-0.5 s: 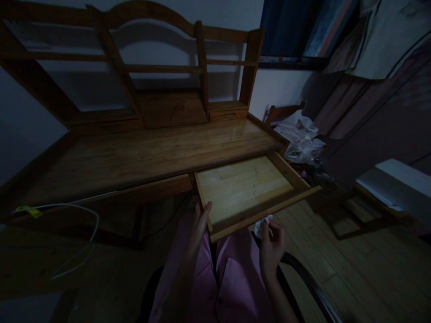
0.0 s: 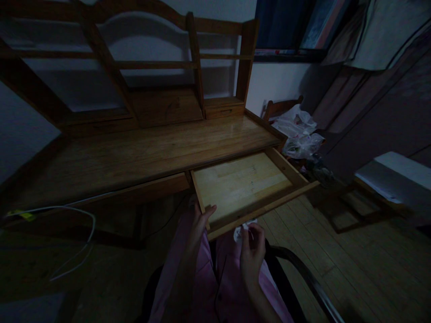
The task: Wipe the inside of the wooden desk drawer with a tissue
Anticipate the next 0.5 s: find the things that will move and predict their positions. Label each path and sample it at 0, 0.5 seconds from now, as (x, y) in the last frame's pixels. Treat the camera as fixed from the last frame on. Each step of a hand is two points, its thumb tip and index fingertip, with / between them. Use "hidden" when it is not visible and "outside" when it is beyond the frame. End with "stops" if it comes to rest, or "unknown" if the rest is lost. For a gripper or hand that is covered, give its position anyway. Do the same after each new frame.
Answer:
white tissue: (244, 231) (222, 244)
right hand: (247, 230)/(248, 227) (225, 244)/(220, 247)

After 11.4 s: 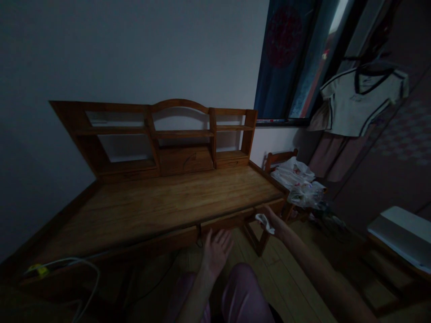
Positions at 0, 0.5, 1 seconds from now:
white tissue: (265, 223) (243, 203) (230, 194)
left hand: (213, 230)/(223, 228) (241, 203)/(239, 203) (227, 184)/(226, 187)
right hand: (264, 205)/(261, 213) (245, 207)/(244, 199) unknown

